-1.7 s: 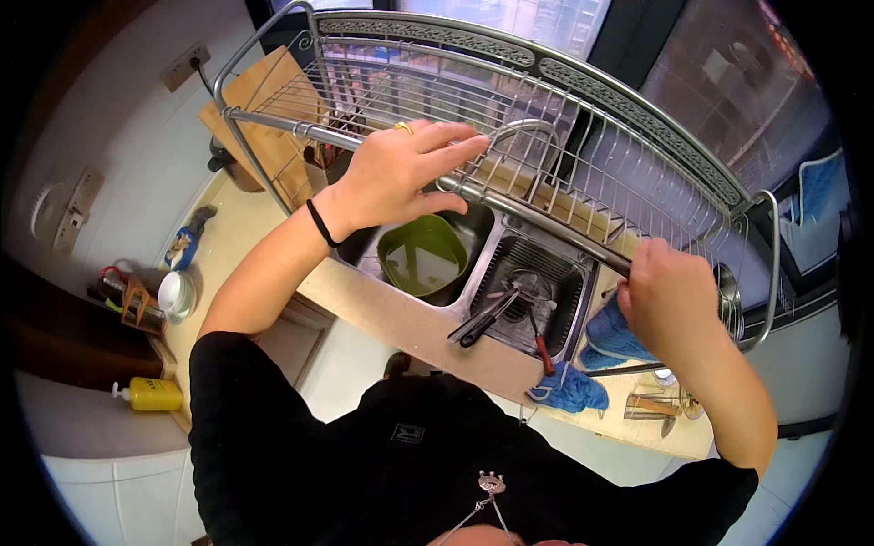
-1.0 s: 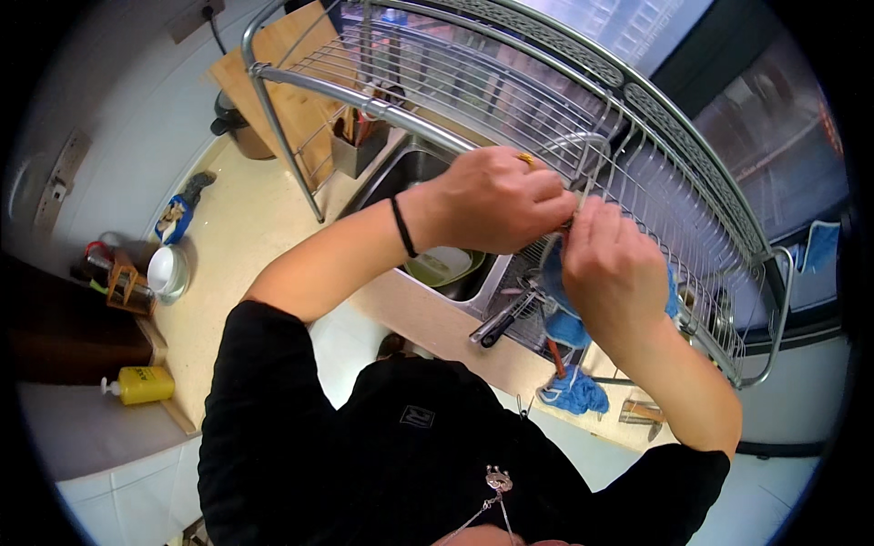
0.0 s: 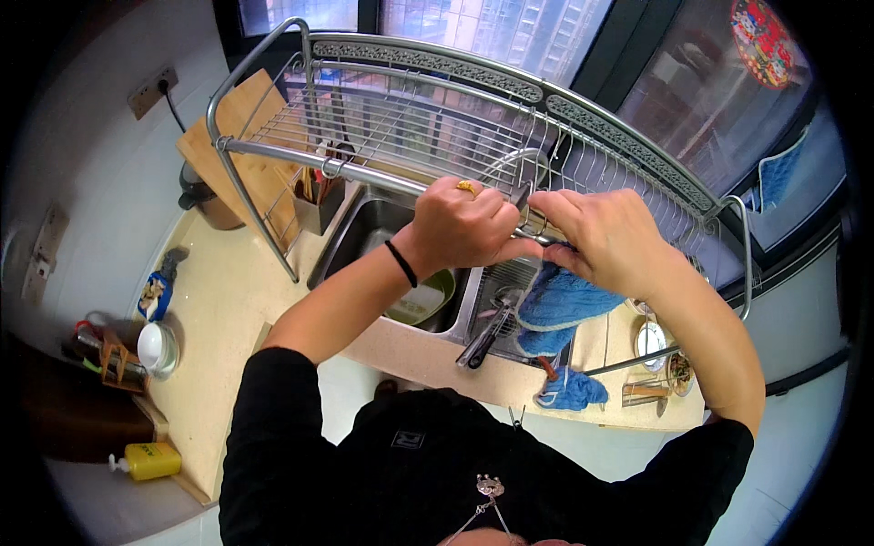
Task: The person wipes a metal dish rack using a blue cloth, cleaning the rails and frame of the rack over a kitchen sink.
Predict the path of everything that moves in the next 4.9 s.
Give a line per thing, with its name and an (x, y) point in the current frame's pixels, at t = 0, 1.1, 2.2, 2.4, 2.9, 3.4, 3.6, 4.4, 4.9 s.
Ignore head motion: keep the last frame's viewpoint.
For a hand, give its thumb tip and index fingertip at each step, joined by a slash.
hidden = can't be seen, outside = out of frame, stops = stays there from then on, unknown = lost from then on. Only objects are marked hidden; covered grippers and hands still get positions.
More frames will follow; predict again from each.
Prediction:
blue cloth with white trim: (560, 303) (689, 360) (642, 338) (644, 322) (709, 188) (702, 204) (706, 204) (716, 191) (722, 277)
wire plate-holder basket: (621, 191) (621, 191) (619, 215) (617, 200) (624, 109) (624, 114) (626, 117) (633, 116) (640, 140)
left hand: (542, 254)/(482, 233) (522, 235)/(537, 193) (535, 219)/(523, 155) (545, 227)/(522, 141) (532, 227)/(520, 172) (541, 233)/(510, 211) (536, 234)/(503, 212) (535, 160)/(505, 143) (560, 53)/(551, 76)
right hand: (551, 247)/(559, 219) (708, 340)/(725, 321) (660, 306)/(671, 264) (673, 284)/(677, 250) (731, 117)/(731, 100) (727, 144)/(728, 136) (730, 146)/(729, 138) (731, 123)/(730, 112) (770, 235)/(768, 227)

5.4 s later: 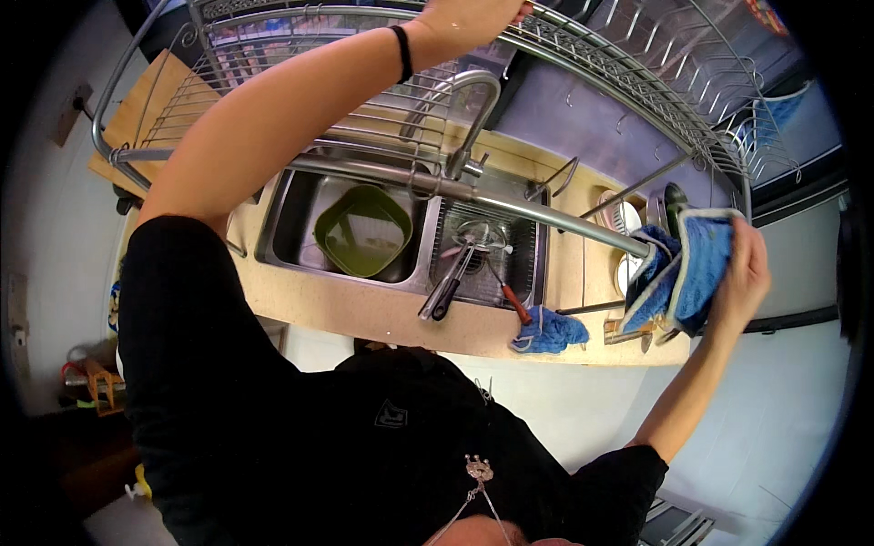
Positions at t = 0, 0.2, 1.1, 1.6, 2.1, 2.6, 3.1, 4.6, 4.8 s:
blue cloth with white trim: (687, 270) (656, 260) (637, 266) (603, 238) (678, 285) (476, 221) (671, 269) (605, 278) (678, 286)
wire plate-holder basket: (649, 75) (634, 58) (647, 86) (649, 83) (642, 85) (650, 90) (660, 85) (633, 73) (640, 82)
left hand: outside outside outside/(510, 23) outside/(491, 10) outside/(487, 13) outside/(494, 20) outside outside/(477, 24) outside/(494, 15)
right hand: (736, 224)/(733, 221) (670, 215)/(677, 213) (656, 261)/(660, 245) (485, 217)/(485, 200) (700, 276)/(701, 258) (509, 233)/(507, 211) (679, 274)/(680, 251) (647, 269)/(645, 243) (692, 283)/(696, 265)

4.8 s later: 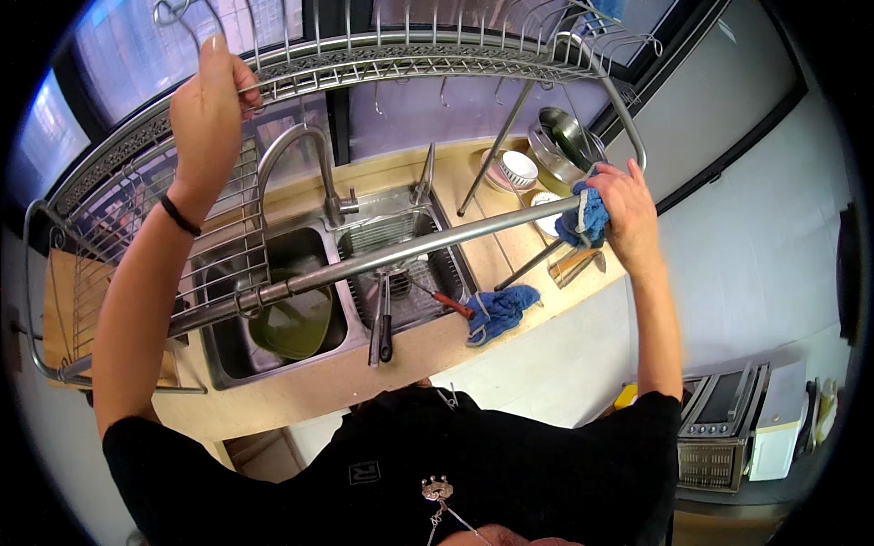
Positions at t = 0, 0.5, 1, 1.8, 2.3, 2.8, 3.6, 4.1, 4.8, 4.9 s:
blue cloth with white trim: (584, 217) (521, 238) (581, 212) (566, 217) (380, 263) (414, 254) (311, 285) (563, 154) (465, 264) (353, 300)
wire plate-holder basket: (417, 52) (427, 42) (422, 48) (424, 39) (422, 40) (420, 41) (429, 38) (422, 42) (421, 38) (413, 41)
left hand: (213, 40)/(247, 90) (213, 31)/(243, 84) (212, 36)/(243, 89) (208, 38)/(237, 89) (208, 35)/(240, 88) (211, 26)/(241, 82) (215, 23)/(248, 79) (220, 18)/(249, 73) (239, 21)/(261, 73) (239, 22)/(265, 71)
right hand: (599, 205)/(592, 186) (374, 272)/(357, 263) (615, 182)/(623, 165) (588, 210)/(585, 178) (412, 256)/(406, 234) (477, 238)/(453, 217) (364, 278)/(315, 256) (686, 38)/(669, 28) (456, 265)/(434, 202) (347, 295)/(323, 240)

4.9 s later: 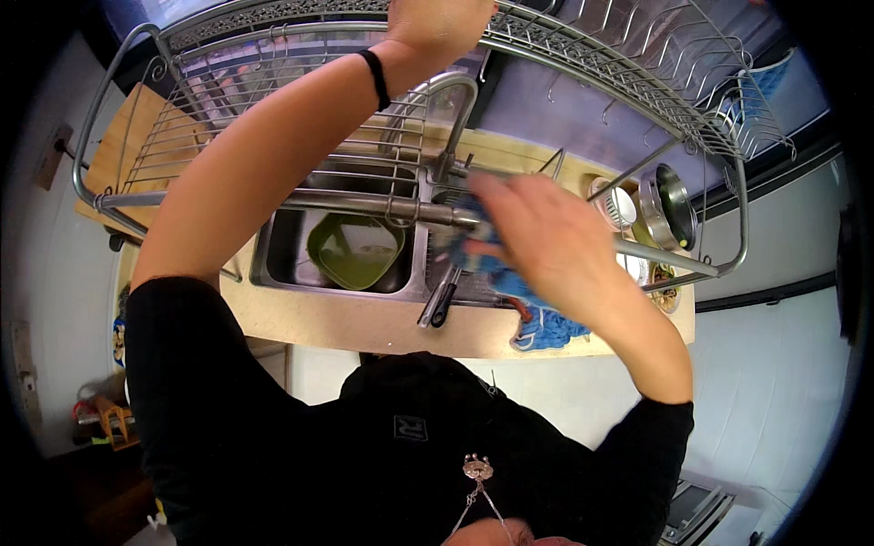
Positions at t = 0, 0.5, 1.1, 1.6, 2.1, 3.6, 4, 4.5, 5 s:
blue cloth with white trim: (489, 257) (577, 263) (656, 275) (496, 224) (475, 259) (444, 248) (437, 211) (505, 224) (513, 183)
wire plate-holder basket: (635, 66) (645, 88) (629, 65) (609, 45) (606, 47) (595, 41) (610, 44) (630, 36) (633, 48)
left hand: outside/(486, 9) outside/(464, 0) outside outside outside/(506, 2) outside outside/(505, 3) outside outside
right hand: (482, 249)/(490, 188) (603, 247)/(598, 225) (672, 268)/(688, 240) (519, 183)/(535, 145) (473, 161)/(485, 185) (443, 201)/(466, 195) (460, 205)/(459, 177) (518, 121)/(514, 136) (527, 73)/(519, 75)

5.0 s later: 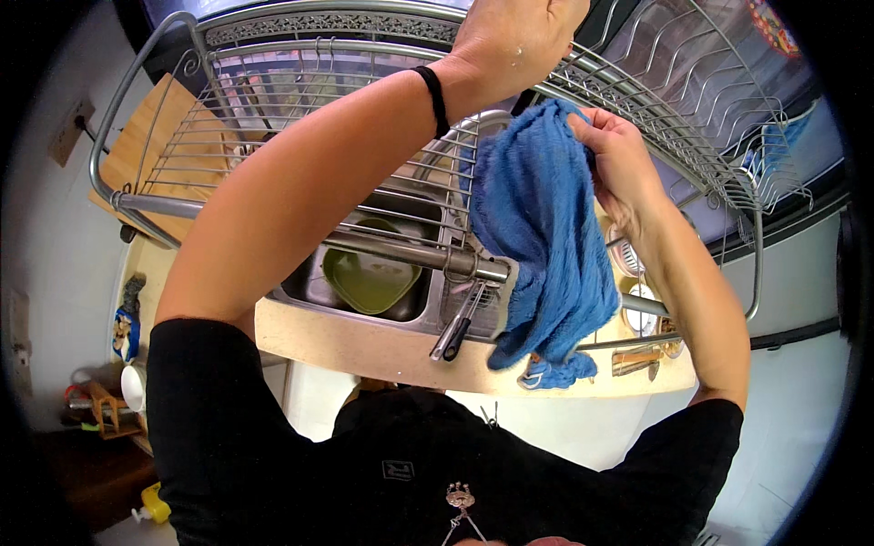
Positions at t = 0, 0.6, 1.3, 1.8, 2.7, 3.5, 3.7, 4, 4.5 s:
blue cloth with white trim: (544, 232) (572, 287) (505, 145) (600, 161) (658, 223) (655, 199) (645, 185) (640, 193) (621, 174)
wire plate-holder basket: (676, 109) (676, 107) (686, 102) (687, 111) (692, 118) (682, 120) stops
left hand: (574, 18)/(568, 2) outside/(555, 48) (583, 15)/(550, 49) (571, 7)/(557, 37) outside/(540, 53) outside/(539, 56) outside/(539, 57) outside/(538, 62) outside/(534, 55)
right hand: (567, 121)/(558, 122) (613, 248)/(601, 236) (519, 110)/(510, 91) (644, 164)/(635, 132) (685, 195)/(679, 200) (674, 183)/(682, 177) (658, 177)/(659, 156) (683, 199)/(675, 169) (657, 184)/(646, 149)

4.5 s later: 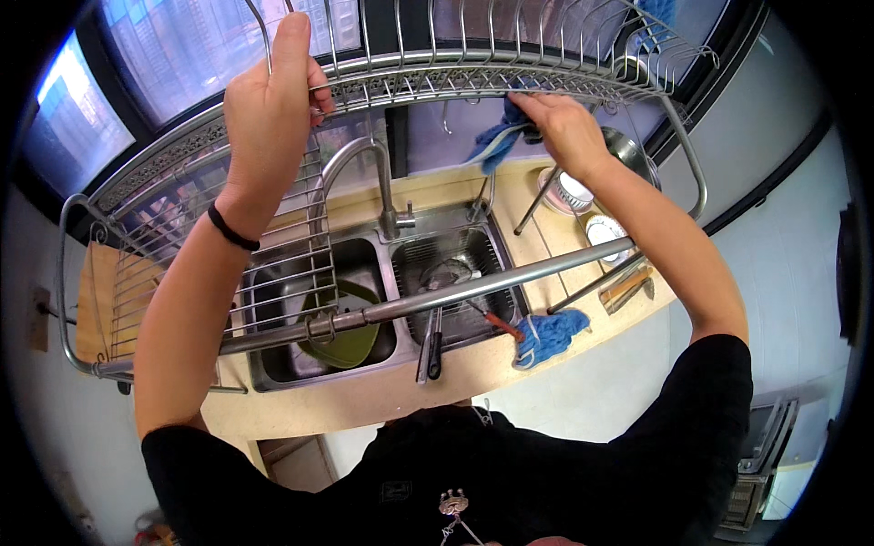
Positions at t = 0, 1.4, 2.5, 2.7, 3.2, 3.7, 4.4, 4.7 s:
blue cloth with white trim: (501, 136) (546, 154) (547, 153) (530, 152) (538, 157) (501, 172) (452, 178) (453, 169)
wire plate-holder basket: (498, 57) (496, 66) (504, 76) (502, 76) (506, 74) (487, 64) (495, 62) (502, 50)
left hand: (298, 26)/(319, 96) (289, 33)/(316, 96) (340, 72)/(322, 75) (338, 75)/(322, 79) (356, 65)/(342, 83) (367, 65)/(344, 91) (368, 97)/(339, 103) (355, 74)/(325, 82)
right hand: (543, 125)/(514, 98) (585, 125)/(565, 105) (586, 115)/(567, 93) (565, 113)/(546, 92) (561, 120)/(539, 93) (520, 119)/(491, 95) (439, 133)/(406, 109) (437, 135)/(407, 109)

